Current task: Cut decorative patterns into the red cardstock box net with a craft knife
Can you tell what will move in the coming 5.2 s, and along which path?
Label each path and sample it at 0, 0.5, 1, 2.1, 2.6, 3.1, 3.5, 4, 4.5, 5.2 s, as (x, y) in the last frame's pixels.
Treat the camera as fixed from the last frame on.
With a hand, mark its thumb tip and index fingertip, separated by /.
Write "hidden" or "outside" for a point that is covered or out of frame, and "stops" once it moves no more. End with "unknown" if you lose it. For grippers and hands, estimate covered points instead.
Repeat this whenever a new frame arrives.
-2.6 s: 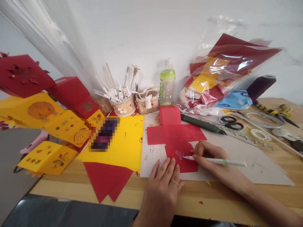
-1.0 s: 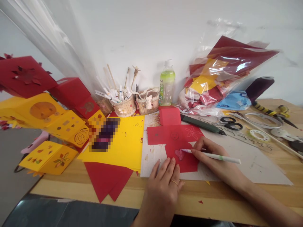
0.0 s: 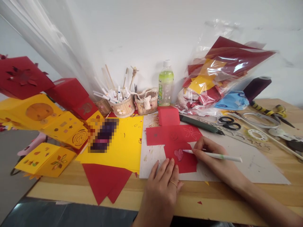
right hand: (193, 148)/(202, 156) (194, 147)/(202, 155) (193, 147)/(200, 155) (191, 153)/(201, 160) (189, 154)/(199, 161) (192, 149)/(203, 157) (191, 149)/(201, 157) (190, 151)/(199, 158) (189, 152)/(199, 159) (190, 150)/(198, 156)

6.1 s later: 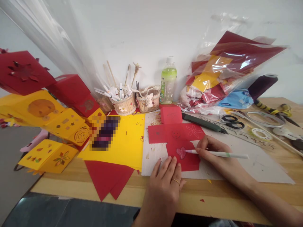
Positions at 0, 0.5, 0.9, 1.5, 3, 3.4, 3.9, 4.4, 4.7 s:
white dual-tip marker: (217, 154) (218, 153) (214, 153) (217, 150) (211, 160) (212, 158) (216, 157) stops
right hand: (196, 146)/(206, 155) (196, 145)/(206, 153) (194, 145)/(203, 153) (197, 140)/(207, 151) (191, 154)/(198, 160) (191, 152)/(198, 157) (194, 150)/(202, 156) stops

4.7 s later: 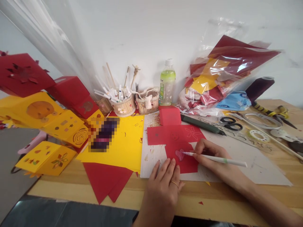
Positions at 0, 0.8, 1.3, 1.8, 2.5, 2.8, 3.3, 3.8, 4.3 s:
white dual-tip marker: (214, 159) (215, 161) (214, 162) (215, 159) (216, 157) (215, 156) (222, 150) outside outside
small white marker cap: hidden hidden hidden hidden hidden hidden hidden (175, 208) outside
left hand: (183, 178)/(180, 166) (182, 178)/(180, 166) (182, 178)/(179, 166) (182, 178)/(179, 166) (182, 179)/(179, 167) (182, 179)/(179, 166) (181, 180)/(180, 167) (182, 207)/(184, 197) outside
right hand: (192, 152)/(202, 158) (193, 156)/(202, 161) (192, 157)/(202, 162) (193, 153)/(202, 158) (194, 151)/(201, 156) (194, 150)/(201, 155) (200, 143)/(209, 149) (263, 161)/(269, 166) outside

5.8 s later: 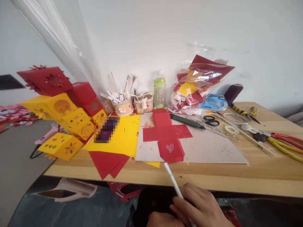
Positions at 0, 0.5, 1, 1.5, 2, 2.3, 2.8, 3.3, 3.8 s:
white dual-tip marker: (179, 192) (183, 172) (186, 155) (189, 141) stops

